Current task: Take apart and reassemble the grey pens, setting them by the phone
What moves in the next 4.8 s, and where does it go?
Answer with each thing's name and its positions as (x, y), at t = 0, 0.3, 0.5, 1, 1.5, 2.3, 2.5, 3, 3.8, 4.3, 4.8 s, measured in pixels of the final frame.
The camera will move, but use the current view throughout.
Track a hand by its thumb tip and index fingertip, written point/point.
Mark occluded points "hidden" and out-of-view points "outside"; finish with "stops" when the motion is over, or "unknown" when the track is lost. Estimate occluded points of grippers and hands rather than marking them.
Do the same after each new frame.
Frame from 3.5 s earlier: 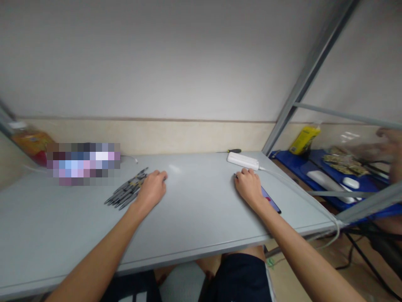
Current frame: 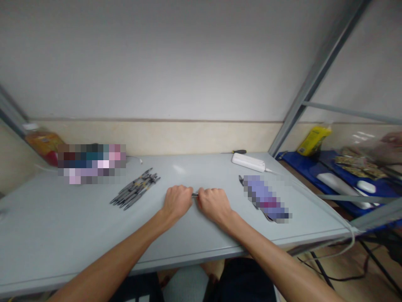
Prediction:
grey click pen: (195, 194) (195, 193) (193, 192) (195, 191) (198, 187) (202, 182) (202, 181) (201, 182) (200, 178) (193, 175) (197, 176)
left hand: (185, 194)/(187, 197) (189, 194)/(188, 197) (190, 193)/(188, 197) (190, 191)/(187, 195) (193, 184)/(193, 189) (188, 179)/(186, 181) (187, 179)/(186, 181) (187, 179)/(185, 181) (183, 173)/(180, 182) (181, 172)/(179, 179) (181, 173)/(179, 178)
right hand: (202, 195)/(202, 198) (202, 192)/(202, 194) (198, 192)/(199, 192) (201, 192)/(199, 192) (208, 189)/(205, 188) (214, 180)/(213, 188) (213, 183)/(213, 176) (213, 181)/(211, 184) (218, 180)/(218, 174) (223, 177)/(223, 172) (221, 178)/(221, 174)

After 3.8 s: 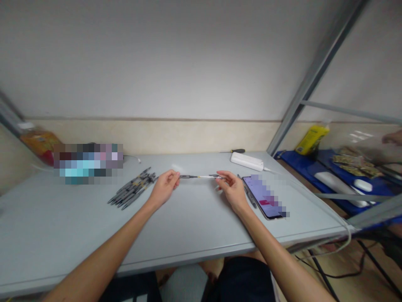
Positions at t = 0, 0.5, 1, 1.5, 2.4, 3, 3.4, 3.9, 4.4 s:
left hand: (181, 173)/(178, 182) (179, 172)/(177, 178) (179, 172)/(177, 178) (185, 177)/(182, 183) stops
right hand: (216, 179)/(216, 173) (222, 176)/(221, 171) (220, 177)/(219, 173) (212, 182)/(210, 178) (214, 178)/(212, 195) (211, 181)/(210, 179) (210, 183)/(209, 179) (208, 187)/(206, 183) (207, 188)/(205, 183)

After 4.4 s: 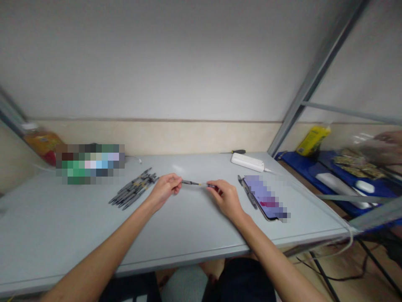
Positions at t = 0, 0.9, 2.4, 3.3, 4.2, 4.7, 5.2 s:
grey click pen: (198, 184) (201, 186) (222, 170) (221, 172) stops
left hand: (185, 178)/(179, 183) (192, 184)/(192, 188) (184, 183)/(185, 186) stops
right hand: (207, 189)/(205, 184) (211, 182)/(212, 190) (228, 141)/(227, 153) (224, 145)/(228, 154) (223, 145)/(226, 155) stops

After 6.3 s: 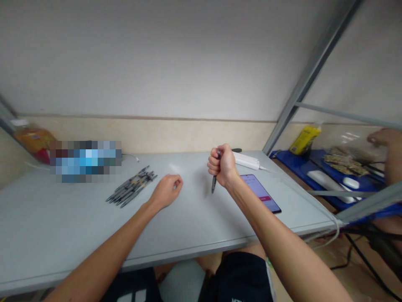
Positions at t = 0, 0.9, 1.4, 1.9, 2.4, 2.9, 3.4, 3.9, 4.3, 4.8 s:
grey click pen: (215, 172) (216, 171) (219, 183) (228, 188) (234, 188) (237, 193) (240, 193) stops
grey click pen: hidden hidden hidden hidden hidden (149, 184) (151, 184) (192, 187) (193, 189) (196, 187)
left hand: (181, 182)/(182, 187) (181, 182)/(182, 187) (165, 178)/(166, 172) (154, 180)/(158, 175) (154, 180)/(158, 176) (159, 179)/(164, 176) (160, 177)/(161, 176) (191, 185)/(192, 178) (192, 186)/(193, 181) (190, 186)/(188, 186)
right hand: (216, 147)/(220, 155) (220, 142)/(220, 154) (210, 167)/(209, 171) (221, 178)/(223, 177) (230, 172)/(231, 170) (233, 181)/(230, 179) (233, 180)/(232, 179) (197, 193)/(194, 186) (195, 193)/(194, 191) (197, 196)/(197, 181)

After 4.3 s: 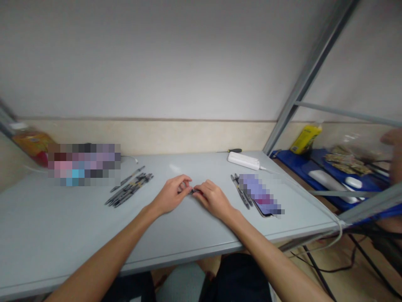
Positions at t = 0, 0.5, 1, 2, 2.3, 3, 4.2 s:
grey click pen: (192, 190) (195, 188) (196, 192) (192, 189) (191, 191) (193, 186) (195, 182)
left hand: (191, 187)/(192, 183) (189, 187)/(187, 188) (189, 190)/(191, 191) (188, 190)/(186, 192) (188, 191)/(185, 195) (189, 185)/(187, 192) (183, 176)/(183, 179)
right hand: (194, 194)/(193, 192) (197, 197)/(196, 182) (192, 195)/(197, 205) (197, 189)/(196, 191) (196, 190)/(196, 192) (202, 186)/(201, 188) (202, 182)/(202, 184)

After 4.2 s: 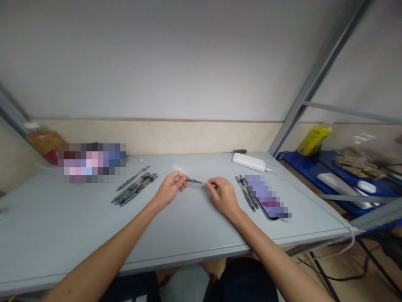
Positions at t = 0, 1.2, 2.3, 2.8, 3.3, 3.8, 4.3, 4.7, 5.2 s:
grey click pen: (200, 183) (201, 180) (192, 173) (192, 174) (192, 175) (200, 178) stops
left hand: (188, 177)/(188, 180) (186, 176)/(186, 179) (181, 172)/(181, 174) (181, 172)/(181, 174) (181, 172)/(181, 175) (186, 175)/(186, 179) stops
right hand: (207, 184)/(207, 185) (210, 182)/(208, 182) (224, 174)/(225, 170) (222, 176)/(222, 172) (221, 177)/(220, 172) (213, 180)/(211, 175) (212, 182)/(210, 177) (214, 178)/(210, 183) (214, 178)/(211, 182)

